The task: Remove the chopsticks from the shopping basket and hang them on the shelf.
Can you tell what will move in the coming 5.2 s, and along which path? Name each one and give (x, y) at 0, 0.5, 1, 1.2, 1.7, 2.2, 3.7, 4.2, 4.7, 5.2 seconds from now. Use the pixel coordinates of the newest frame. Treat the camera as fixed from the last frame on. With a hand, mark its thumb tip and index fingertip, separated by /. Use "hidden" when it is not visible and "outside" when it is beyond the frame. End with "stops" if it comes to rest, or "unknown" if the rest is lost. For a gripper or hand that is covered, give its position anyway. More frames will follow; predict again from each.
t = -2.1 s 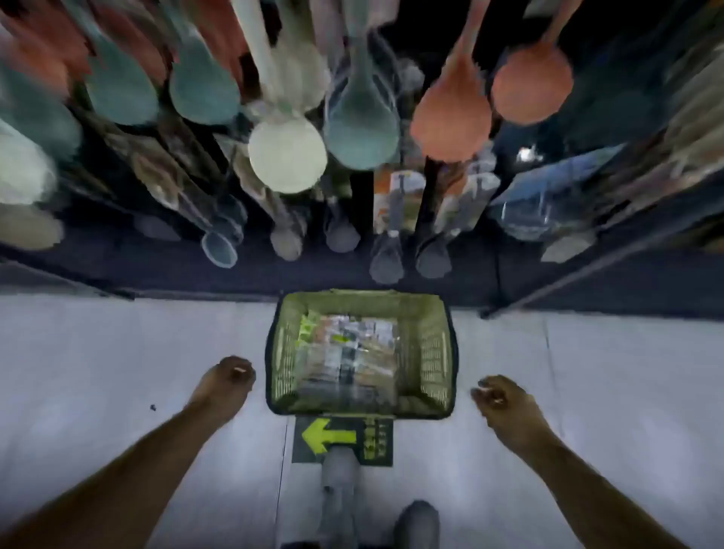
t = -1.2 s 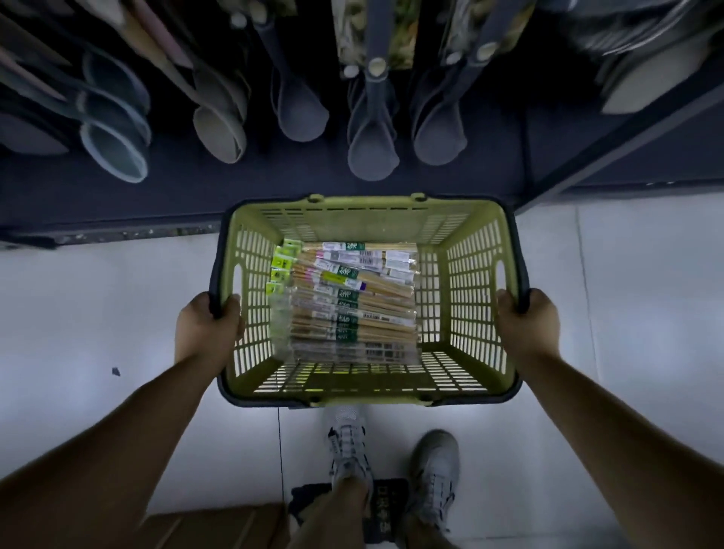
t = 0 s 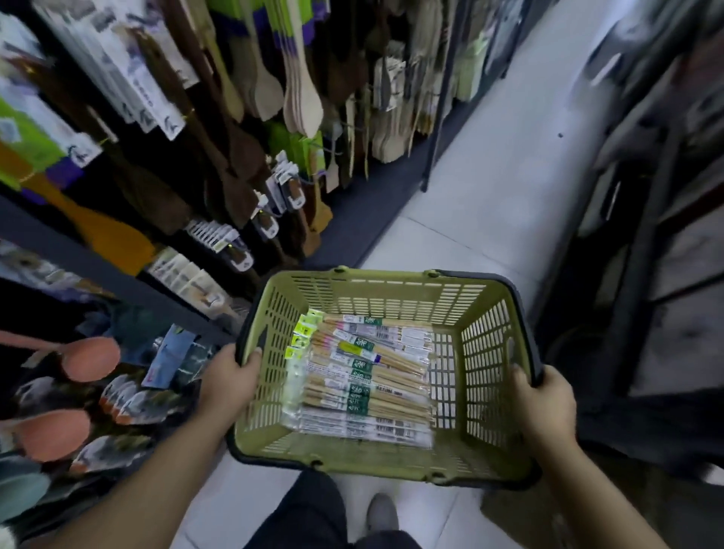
green shopping basket: (387, 376) (433, 250) (494, 152) (519, 114) (569, 36) outside outside outside outside outside
left hand: (257, 351)/(255, 366) (340, 207)/(333, 220) (414, 119)/(410, 126) (443, 83)/(438, 89) (502, 15)/(498, 21) outside outside outside outside outside
right hand: (516, 365)/(516, 378) (553, 273)/(548, 283) (596, 170)/(590, 180) (617, 127)/(612, 141) (655, 43)/(660, 60) outside/(681, 3) outside outside outside outside

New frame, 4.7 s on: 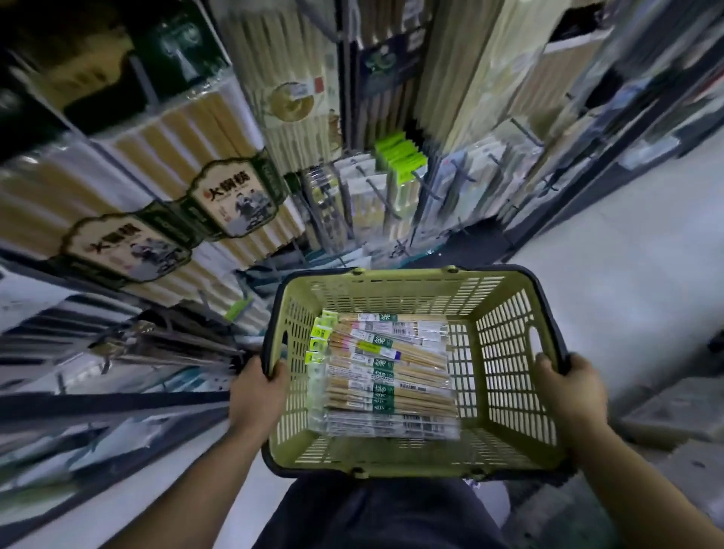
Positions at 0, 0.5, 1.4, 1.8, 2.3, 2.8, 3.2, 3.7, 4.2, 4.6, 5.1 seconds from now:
green shopping basket: (416, 372) (388, 376) (382, 386) (379, 375) (378, 369) stops
bunch of chopstick packs: hidden hidden hidden hidden hidden hidden hidden hidden (346, 374) (314, 407) (321, 413)
left hand: (281, 360)/(273, 371) (250, 419)/(252, 436) (308, 425)/(310, 434) (317, 404)/(318, 412) (318, 400)/(319, 407) (320, 402)/(319, 410) (319, 400)/(318, 407) (320, 401)/(319, 407) (320, 395)/(307, 396) (311, 400)/(314, 401) (318, 402)/(319, 407)
right hand: (544, 356)/(547, 371) (482, 325)/(488, 337) (425, 330)/(435, 341) (418, 331)/(427, 341) (421, 336)/(430, 336) (381, 389)/(380, 388) (378, 402)/(366, 382) (374, 399)/(374, 391) (350, 381)/(353, 383) (348, 394)/(352, 397) (378, 403)/(377, 397)

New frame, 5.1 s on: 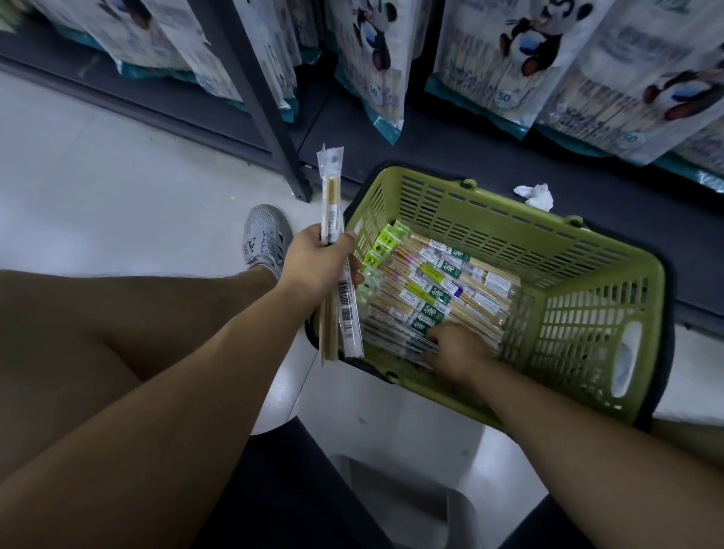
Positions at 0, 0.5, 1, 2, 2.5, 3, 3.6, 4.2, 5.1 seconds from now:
bunch of chopstick packs: (336, 255) (343, 255) (360, 257) (337, 248) (336, 249) (335, 249) (337, 246) (412, 202) outside
left hand: (349, 234)/(343, 242) (354, 229)/(351, 240) (379, 226)/(369, 227) (362, 225)/(352, 221) (357, 228)/(347, 221) (362, 225)/(347, 221) (358, 223)/(343, 218) (410, 139)/(447, 151) unknown
right hand: (420, 354)/(426, 344) (425, 281)/(450, 296) (360, 277)/(382, 284) (412, 359)/(415, 351) (406, 356)/(413, 348) (409, 361)/(421, 362) (406, 323)/(420, 295) (433, 161)/(425, 158) unknown

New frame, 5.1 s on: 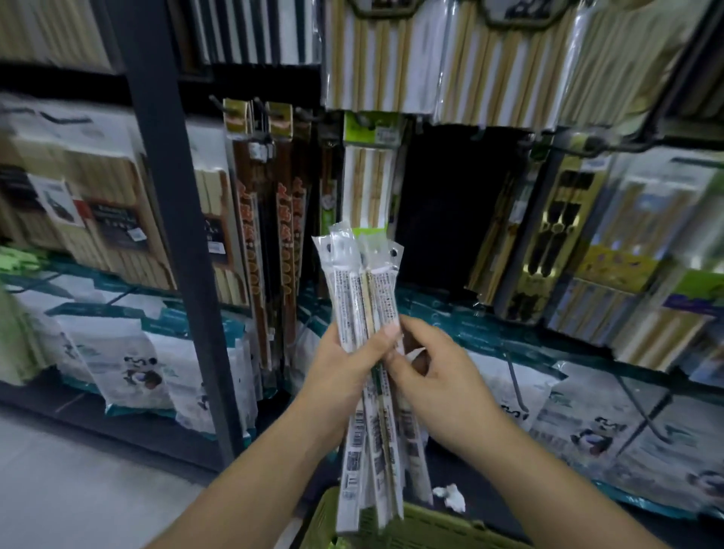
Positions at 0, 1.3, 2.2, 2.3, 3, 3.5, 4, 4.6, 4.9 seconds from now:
bunch of chopstick packs: (369, 374) (325, 317) (337, 321) (336, 321) (331, 319) stops
chopstick pack with white label: hidden (405, 238) (405, 232) (407, 220) (407, 197) (407, 197) hidden hidden hidden
chopstick pack with white label: hidden hidden hidden hidden (373, 322) (373, 323) (410, 278) (406, 252) (400, 216)
chopstick pack with green label: hidden hidden hidden hidden hidden hidden (345, 304) (351, 307) (359, 305)
left hand: (401, 323)/(385, 305) (355, 297)/(336, 283) (369, 304)/(352, 290) (371, 303)/(353, 289) (375, 291)/(355, 268) (370, 299)/(352, 276) (353, 297)/(338, 281) (357, 299)/(339, 283) (368, 310)/(349, 288)
right hand: (384, 344)/(377, 316) (421, 129)/(408, 156) (425, 142)/(415, 164) (425, 146)/(418, 163) (374, 231)/(375, 244) (367, 235)/(371, 238) (412, 166)/(404, 179) (425, 142)/(418, 176) (388, 196)/(397, 221)

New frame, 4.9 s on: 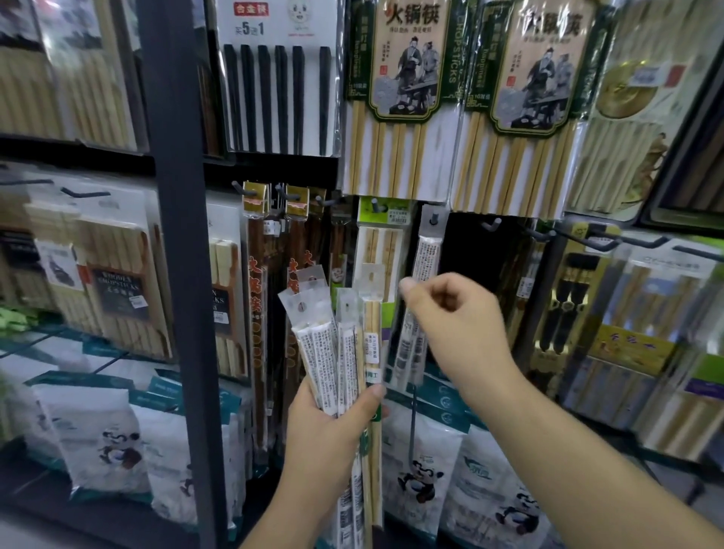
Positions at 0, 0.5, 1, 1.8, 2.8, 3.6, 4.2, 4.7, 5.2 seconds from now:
bunch of chopstick packs: (337, 408) (346, 415) (341, 416) (344, 418) (344, 415) (343, 422) (342, 415) stops
chopstick pack with green label: (372, 391) (402, 389) (428, 342) (417, 290) (417, 290) hidden hidden hidden hidden
chopstick pack with green label: hidden (374, 432) (365, 430) (375, 429) (433, 350) (406, 330) stops
chopstick pack with white label: hidden hidden hidden hidden hidden (373, 425) (419, 346) (421, 342) (426, 347)
left hand: (381, 395)/(361, 370) (384, 392)/(365, 370) (372, 391)/(358, 379) (389, 397)/(369, 370) (378, 390)/(362, 377) (388, 391)/(368, 371) (377, 395)/(364, 392) (369, 374)/(363, 402) (364, 378)/(367, 395)
right hand: (405, 280)/(413, 303) (403, 288)/(404, 305) (447, 225)/(431, 251) (372, 314)/(380, 329) (444, 223)/(430, 252) (381, 320)/(380, 335) (438, 227)/(431, 263) (438, 231)/(436, 272) (438, 240)/(446, 282)

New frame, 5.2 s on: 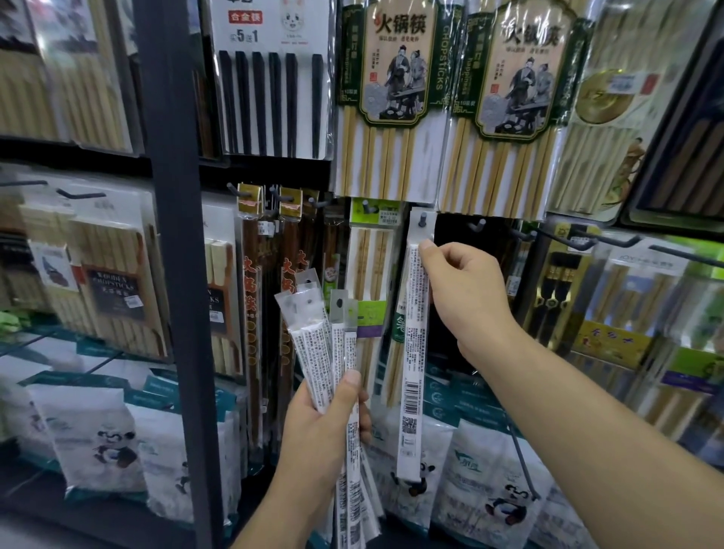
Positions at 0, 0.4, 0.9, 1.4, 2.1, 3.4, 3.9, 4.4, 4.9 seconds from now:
chopstick pack with white label: (415, 343) (403, 297) hidden hidden hidden hidden hidden hidden hidden
chopstick pack with white label: hidden (362, 432) (388, 355) (402, 340) (408, 289) hidden hidden hidden hidden
chopstick pack with white label: hidden hidden hidden hidden (364, 423) (401, 314) (411, 284) hidden hidden
chopstick pack with white label: hidden hidden hidden hidden hidden hidden (370, 392) (406, 347) (413, 345)
left hand: (356, 373)/(360, 390) (367, 378)/(367, 369) (358, 371)/(355, 352) (363, 382)/(364, 377) (381, 386)/(367, 366) (349, 368)/(351, 385) (370, 373)/(366, 361) (354, 374)/(360, 387) (357, 377)/(358, 384)
right hand: (427, 240)/(434, 280) (385, 302)/(397, 327) (417, 251)/(409, 276) (429, 225)/(427, 259) (353, 321)/(361, 343) (427, 248)/(435, 281) (367, 308)/(369, 333) (423, 242)/(422, 275) (423, 252)/(424, 288)

